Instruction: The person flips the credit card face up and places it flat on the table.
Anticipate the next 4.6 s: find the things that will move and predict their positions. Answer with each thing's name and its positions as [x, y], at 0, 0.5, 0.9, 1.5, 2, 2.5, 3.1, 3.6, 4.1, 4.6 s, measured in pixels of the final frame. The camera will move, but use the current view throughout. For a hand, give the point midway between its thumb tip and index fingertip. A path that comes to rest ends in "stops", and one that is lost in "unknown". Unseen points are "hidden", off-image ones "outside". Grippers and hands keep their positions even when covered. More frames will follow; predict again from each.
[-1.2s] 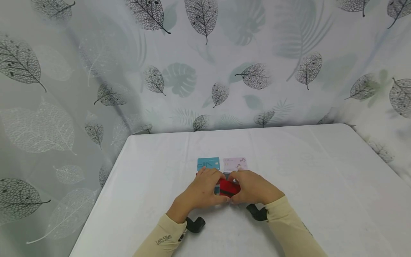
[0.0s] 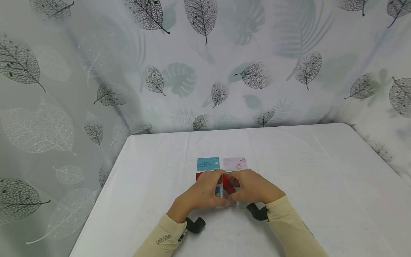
right hand: [231, 192] [229, 192] [228, 190] [229, 187] [229, 186] [228, 184] [231, 183] [233, 184] [233, 189] [236, 192]

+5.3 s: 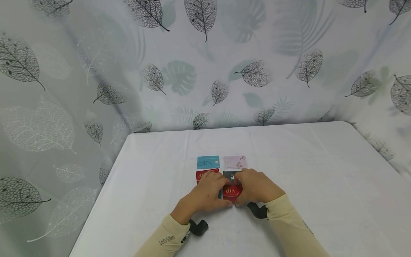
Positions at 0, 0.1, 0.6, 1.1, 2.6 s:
left hand: [232, 195] [232, 195] [233, 197] [233, 199] [217, 165]
right hand: [238, 197] [238, 198] [238, 199] [236, 195] [233, 163]

